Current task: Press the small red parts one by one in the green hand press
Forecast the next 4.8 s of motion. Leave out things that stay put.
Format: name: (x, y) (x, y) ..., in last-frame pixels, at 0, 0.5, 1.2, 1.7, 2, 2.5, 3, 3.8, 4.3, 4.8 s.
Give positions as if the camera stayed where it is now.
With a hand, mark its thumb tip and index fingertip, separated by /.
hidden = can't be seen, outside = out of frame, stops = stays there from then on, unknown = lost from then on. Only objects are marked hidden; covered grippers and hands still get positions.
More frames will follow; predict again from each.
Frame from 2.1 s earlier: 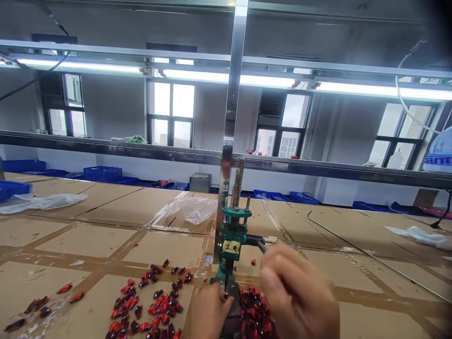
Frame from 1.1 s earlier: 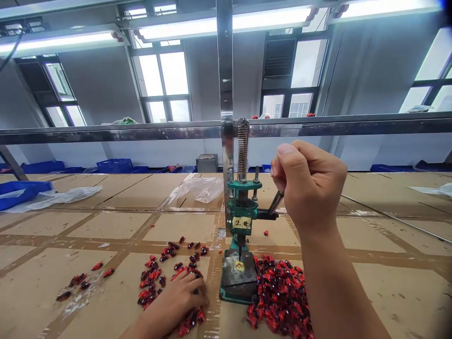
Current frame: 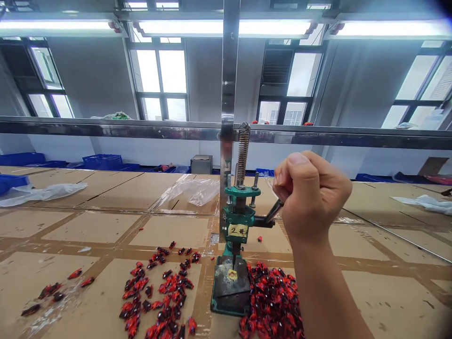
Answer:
metal press lever: (274, 210) (282, 211) (286, 208) (291, 215) (295, 220) (301, 229) (302, 226) (300, 220) (293, 225) (286, 230)
small red and black part: (202, 281) (228, 277) (231, 270) hidden hidden hidden hidden hidden hidden hidden

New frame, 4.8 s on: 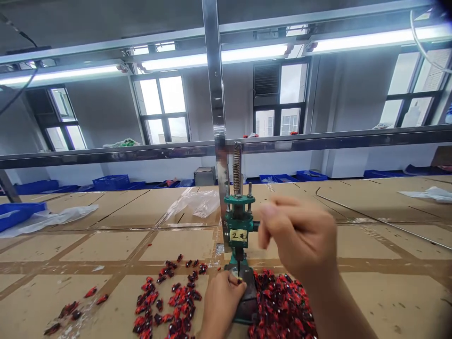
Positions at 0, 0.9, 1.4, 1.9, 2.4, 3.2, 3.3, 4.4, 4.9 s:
metal press lever: (260, 226) (271, 221) (269, 216) (260, 216) (263, 215) hidden hidden (265, 210) (264, 243)
small red and black part: hidden (220, 285) (218, 285) (158, 301) (96, 318) stops
left hand: (245, 290)/(241, 294) (221, 289)/(222, 282) (214, 288)/(217, 283) (122, 300)/(122, 293) (175, 283)/(180, 278) (238, 277)/(230, 269) (236, 279)/(231, 276) (241, 278)/(237, 271) (243, 289)/(237, 283)
right hand: (257, 219)/(261, 258) (262, 180)/(255, 216) (262, 181)/(256, 217) (264, 179)/(256, 215) (266, 183)/(255, 217) (267, 170)/(260, 208) (267, 171)/(261, 208) (274, 183)/(259, 215) unknown

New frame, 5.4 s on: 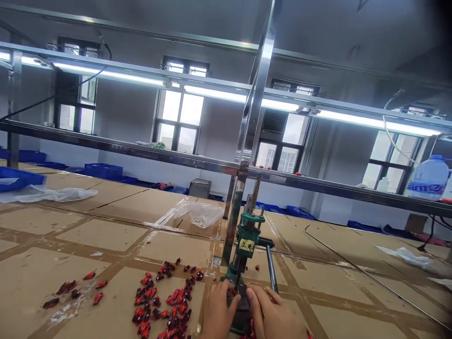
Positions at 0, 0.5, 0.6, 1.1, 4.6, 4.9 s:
metal press lever: (272, 268) (276, 239) (276, 236) (287, 230) (266, 239) (266, 219)
left hand: (234, 294)/(234, 293) (243, 302)/(243, 300) (248, 303)/(247, 298) (203, 278)/(205, 277) (232, 291)/(233, 293) (239, 305)/(243, 308)
right hand: (257, 286)/(253, 290) (266, 197)/(267, 215) (267, 192)/(268, 209) (270, 184)/(276, 200) (282, 244)/(285, 263) (281, 192)/(282, 208)

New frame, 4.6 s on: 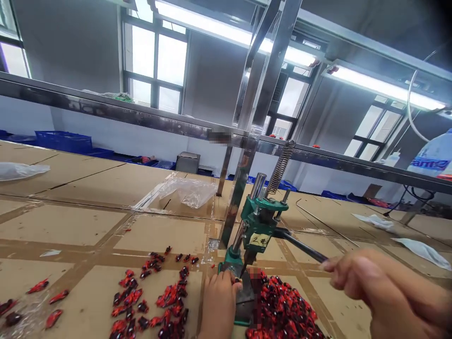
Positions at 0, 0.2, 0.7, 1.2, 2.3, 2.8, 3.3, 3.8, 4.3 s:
metal press lever: (307, 250) (309, 220) (326, 214) (336, 214) (343, 228) (347, 237) (351, 248) (334, 222) (342, 223)
small red and black part: hidden hidden hidden (224, 264) (236, 279) (236, 281) (238, 284) hidden hidden
left hand: (234, 284)/(236, 286) (242, 299)/(247, 300) (195, 260)/(196, 260) (224, 263)/(218, 251) (243, 282)/(235, 278) (235, 287)/(236, 280) (236, 289)/(237, 291) (204, 312)/(204, 303) (192, 312)/(200, 308)
right hand: (347, 267)/(352, 299) (341, 176)/(343, 204) (337, 158)/(331, 186) (346, 156)/(337, 185) (361, 211)/(342, 236) unknown

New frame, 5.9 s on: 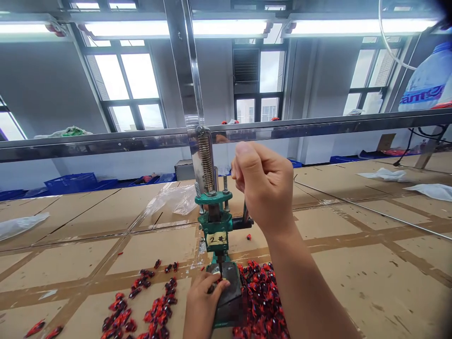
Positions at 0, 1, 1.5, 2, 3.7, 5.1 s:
metal press lever: (246, 210) (245, 219) (245, 224) (246, 226) (244, 267) (234, 212)
small red and black part: hidden hidden hidden (184, 321) (218, 284) hidden
left hand: (228, 280)/(224, 279) (222, 286)/(220, 289) outside (185, 317)/(192, 306) (220, 284)/(222, 284) (223, 283)/(223, 276)

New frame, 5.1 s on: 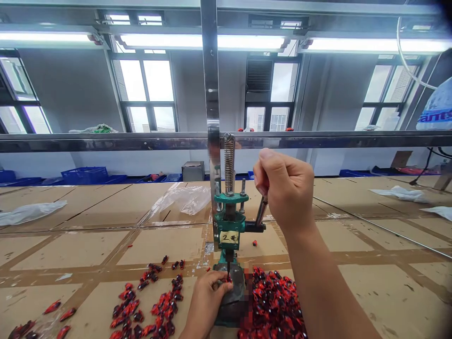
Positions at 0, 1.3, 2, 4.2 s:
metal press lever: (261, 210) (249, 238) (262, 216) hidden
small red and black part: hidden hidden (178, 279) (226, 276)
left hand: (229, 283)/(229, 278) (235, 303)/(232, 303) (175, 292)/(178, 287) (226, 285)/(227, 278)
right hand: (260, 151)/(260, 188) (257, 217)/(264, 263) (257, 162)/(258, 206) unknown

